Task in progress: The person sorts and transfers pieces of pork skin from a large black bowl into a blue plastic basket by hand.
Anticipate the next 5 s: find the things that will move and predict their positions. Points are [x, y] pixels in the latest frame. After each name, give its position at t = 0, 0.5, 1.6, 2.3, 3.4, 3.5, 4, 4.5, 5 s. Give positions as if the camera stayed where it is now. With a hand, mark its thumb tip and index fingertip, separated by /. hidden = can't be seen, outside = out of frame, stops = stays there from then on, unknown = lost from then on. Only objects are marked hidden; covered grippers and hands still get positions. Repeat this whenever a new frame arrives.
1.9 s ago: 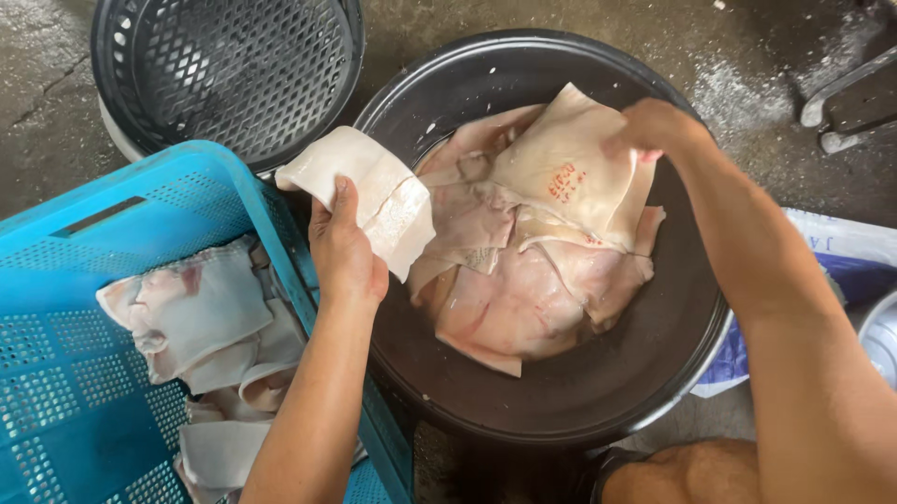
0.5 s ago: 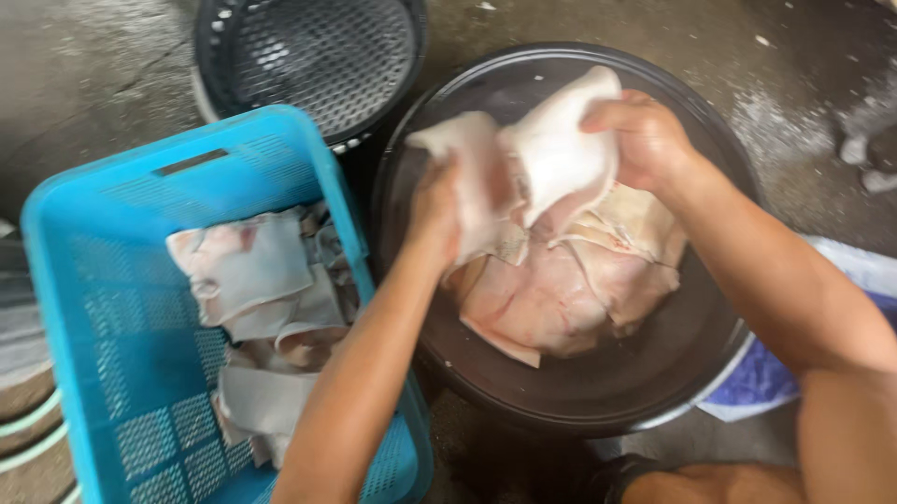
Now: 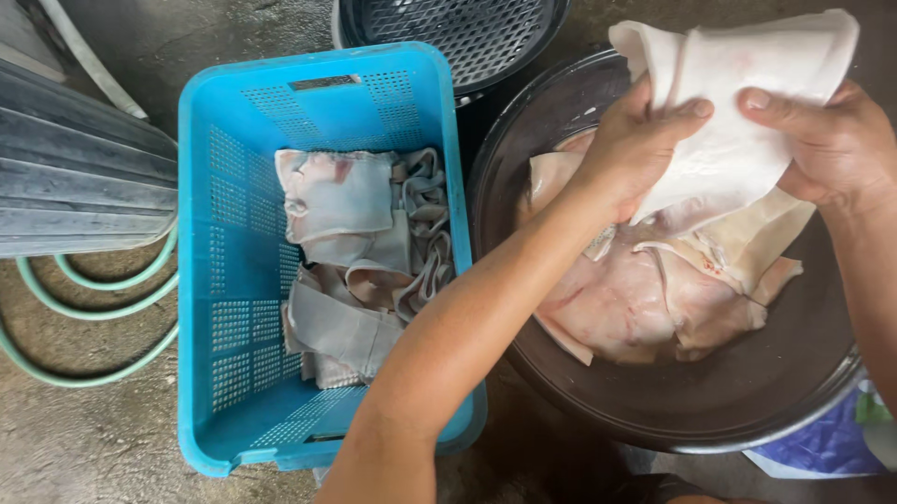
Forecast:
white pork skin sheets: [732, 119] [471, 100] [372, 220] [372, 220] [372, 220] [372, 220] hidden hidden hidden
square pork skin with a red patch: [754, 235] [754, 235] [766, 187] [734, 181] [435, 107] [397, 117] [362, 189] stops
left hand: [711, 106]/[709, 79] [478, 57]/[486, 13] [645, 152]/[629, 132] [667, 172]/[654, 173] [339, 80]/[324, 19] [308, 93]/[292, 28] [264, 99]/[242, 64] [463, 94]/[458, 71] [561, 151]/[556, 137]
right hand: [752, 102]/[746, 69] [547, 75]/[532, 52] [721, 238]/[748, 193] [797, 158]/[787, 152] [508, 51]/[503, 54] [464, 71]/[448, 63] [394, 92]/[425, 21] [559, 167]/[566, 139] [595, 178]/[587, 160]

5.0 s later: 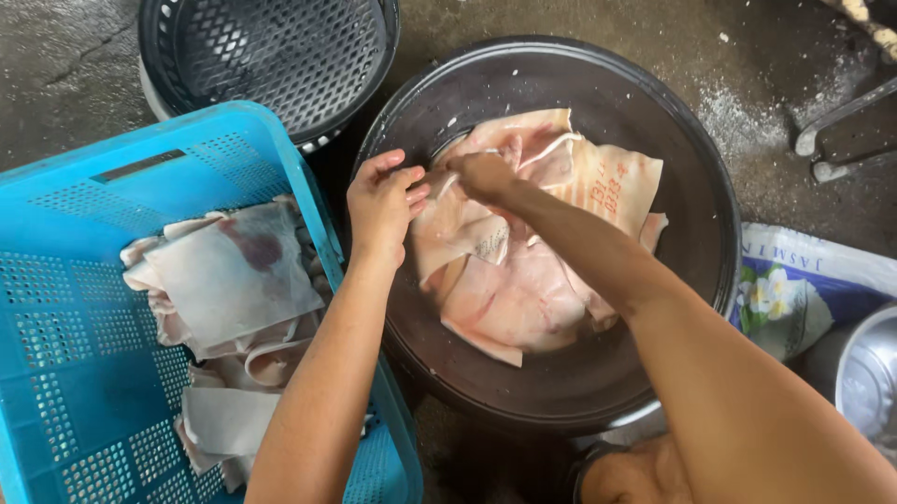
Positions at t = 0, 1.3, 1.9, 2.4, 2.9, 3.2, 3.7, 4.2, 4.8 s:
long folded pork skin strips: [448, 217] [398, 168] [479, 159] [478, 157] [476, 152] [478, 153] [360, 123] [223, 293] [223, 293]
left hand: [410, 179]/[403, 164] [399, 161]/[402, 153] [435, 157]/[454, 161] [455, 153]/[462, 143] [448, 150]/[454, 141] [445, 148]/[450, 137] [241, 144]/[252, 110] [109, 294]/[83, 309] [448, 215]/[455, 205]
right hand: [464, 183]/[451, 168] [433, 234]/[432, 220] [498, 155]/[484, 153] [479, 169]/[467, 157] [477, 165]/[468, 150] [477, 163]/[467, 149] [310, 150]/[293, 115] [164, 233]/[132, 174] [570, 213]/[577, 185]

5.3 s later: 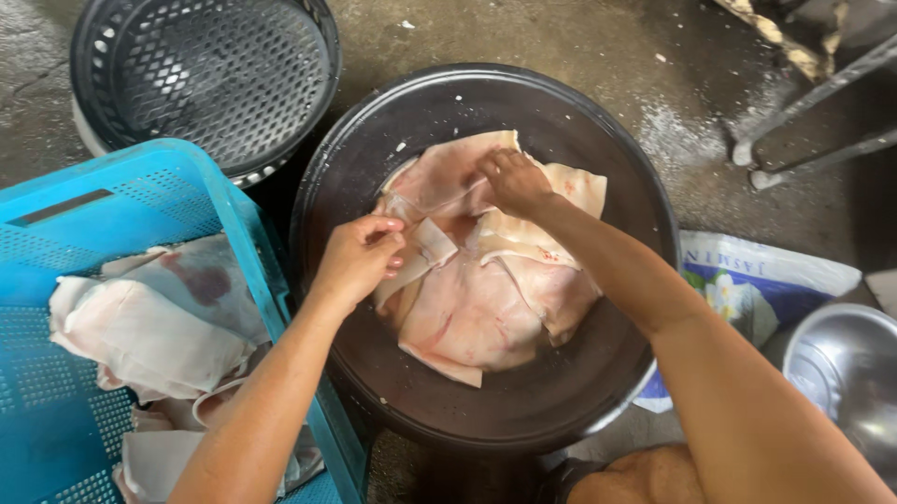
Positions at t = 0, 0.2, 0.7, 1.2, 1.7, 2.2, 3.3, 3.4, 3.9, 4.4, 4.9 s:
pale pink pork skin pieces: [442, 179] [442, 179] [428, 198] [361, 202] [323, 181] [354, 156] [498, 145] [483, 166] [490, 171] [263, 239] [30, 470]
left hand: [398, 238]/[403, 227] [391, 226]/[393, 214] [386, 217]/[381, 214] [332, 177]/[356, 178] [310, 167]/[322, 153] [335, 164]/[352, 150] [498, 170]/[494, 156] [495, 178]/[491, 157] [492, 193]/[485, 178] [279, 257]/[287, 211] outside
right hand: [483, 203]/[482, 163] [455, 196]/[442, 169] [428, 180]/[425, 168] [400, 183]/[394, 189] [400, 258]/[399, 237] [479, 167]/[477, 177] [504, 141]/[495, 139] [486, 159]/[480, 154] [496, 156]/[494, 156] [252, 199]/[235, 188] outside

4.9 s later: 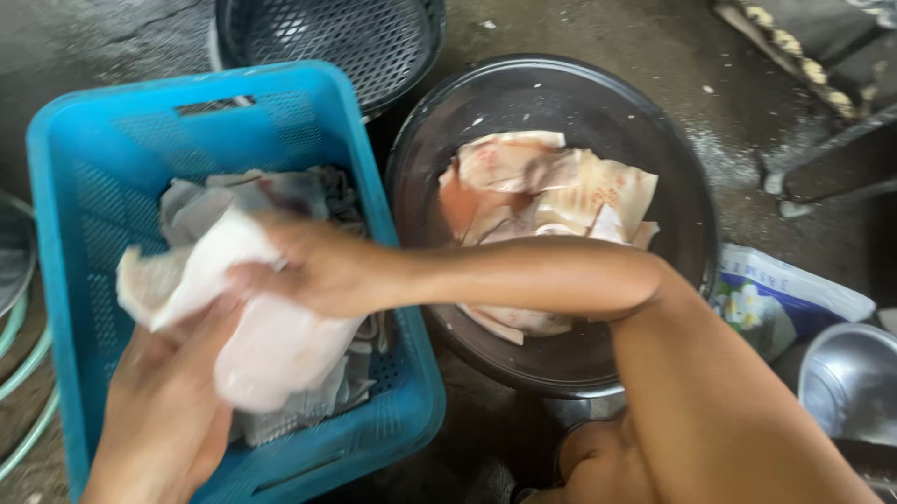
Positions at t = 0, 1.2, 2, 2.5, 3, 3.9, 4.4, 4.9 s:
pale pink pork skin pieces: [245, 308] [313, 348] stops
small irregular pork skin scraps: hidden [632, 261] [516, 167] [506, 168] [502, 173] [504, 164] [518, 168] [523, 187]
left hand: [228, 306]/[219, 257] [550, 199]/[544, 194] [523, 178]/[525, 177] [509, 161]/[513, 163] [503, 161]/[505, 161] [505, 152]/[509, 156] [520, 153]/[522, 151] [533, 182]/[528, 160]
right hand: [231, 283]/[219, 261] [628, 253]/[621, 242] [534, 206]/[519, 171] [578, 142]/[565, 138] [529, 205]/[520, 157] [555, 146]/[558, 138] [636, 86]/[595, 82] [528, 187]/[496, 211]

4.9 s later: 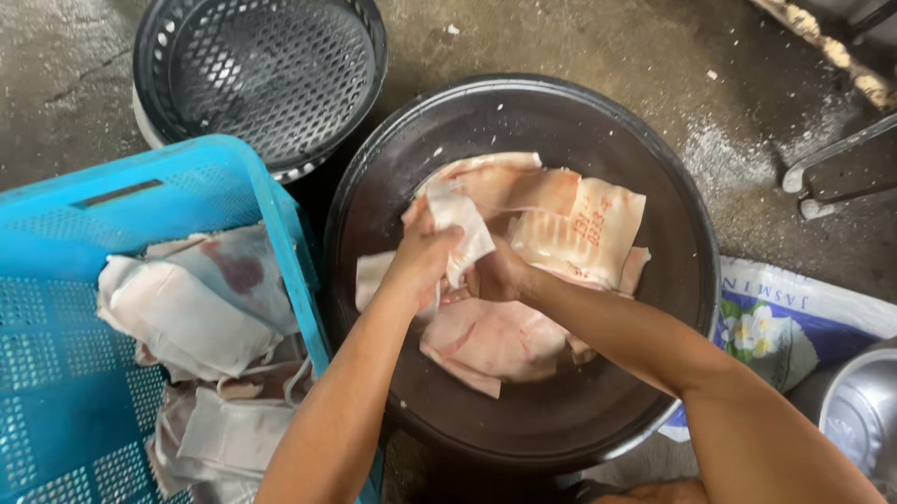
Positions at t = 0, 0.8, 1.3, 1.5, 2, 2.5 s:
small irregular pork skin scraps: [457, 231] [433, 223] [472, 207] [466, 230] [471, 184] [177, 289]
left hand: [459, 232]/[456, 202] [415, 206]/[412, 190] [437, 206]/[435, 202] [440, 216]/[431, 195] [404, 191]/[420, 190] [385, 185]/[394, 179]
right hand: [466, 227]/[434, 256] [452, 243]/[432, 221] [467, 202]/[465, 193] [483, 223]/[475, 209] [490, 171]/[481, 172] [172, 257]/[206, 233]

